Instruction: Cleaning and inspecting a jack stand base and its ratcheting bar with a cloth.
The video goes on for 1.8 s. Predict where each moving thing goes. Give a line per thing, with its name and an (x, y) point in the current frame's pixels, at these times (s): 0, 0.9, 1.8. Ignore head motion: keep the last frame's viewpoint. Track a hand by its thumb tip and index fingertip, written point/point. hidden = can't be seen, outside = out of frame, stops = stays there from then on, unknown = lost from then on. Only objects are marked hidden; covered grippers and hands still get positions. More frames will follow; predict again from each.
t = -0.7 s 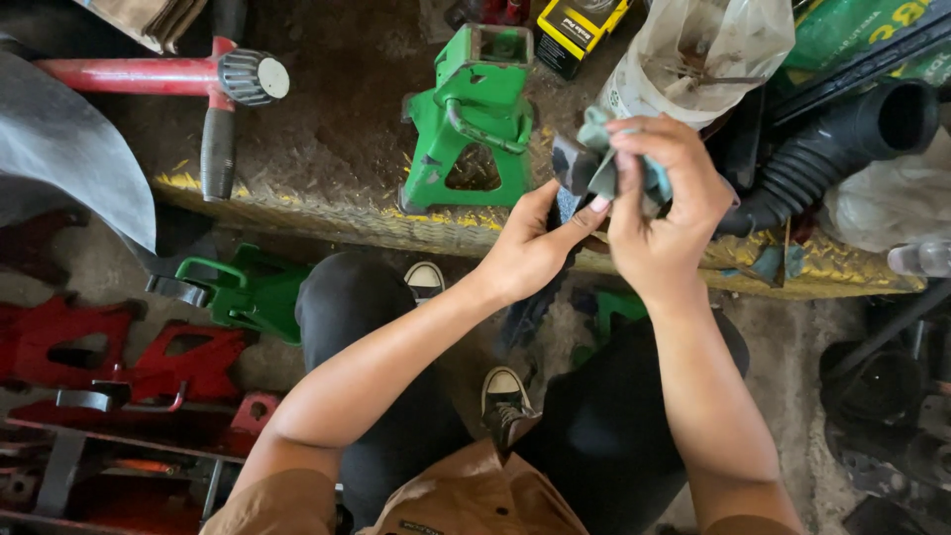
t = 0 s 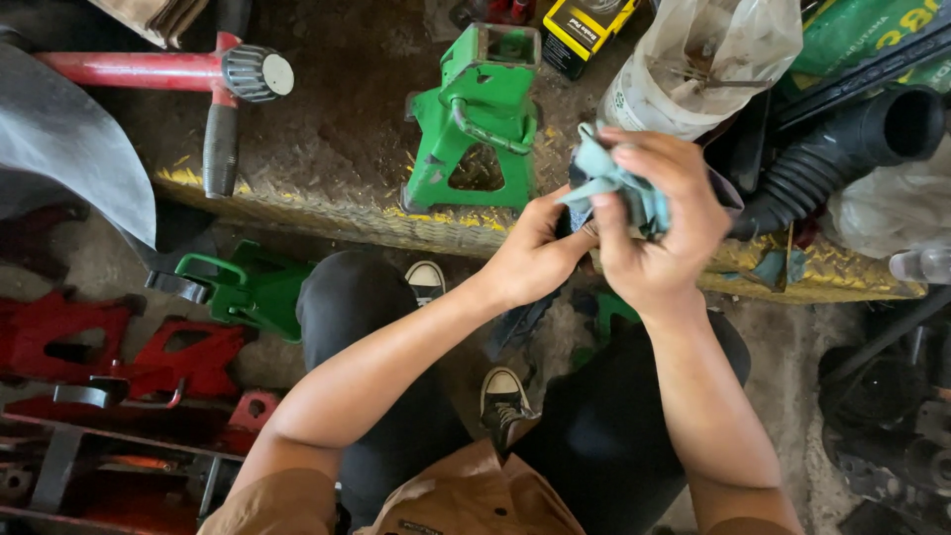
light teal cloth: (621, 181) (587, 180) (602, 190)
left hand: (607, 224)/(619, 199) (592, 231)/(611, 219) (598, 227)/(614, 206)
right hand: (604, 179)/(629, 156) (572, 198)/(570, 191) (576, 193)/(577, 190)

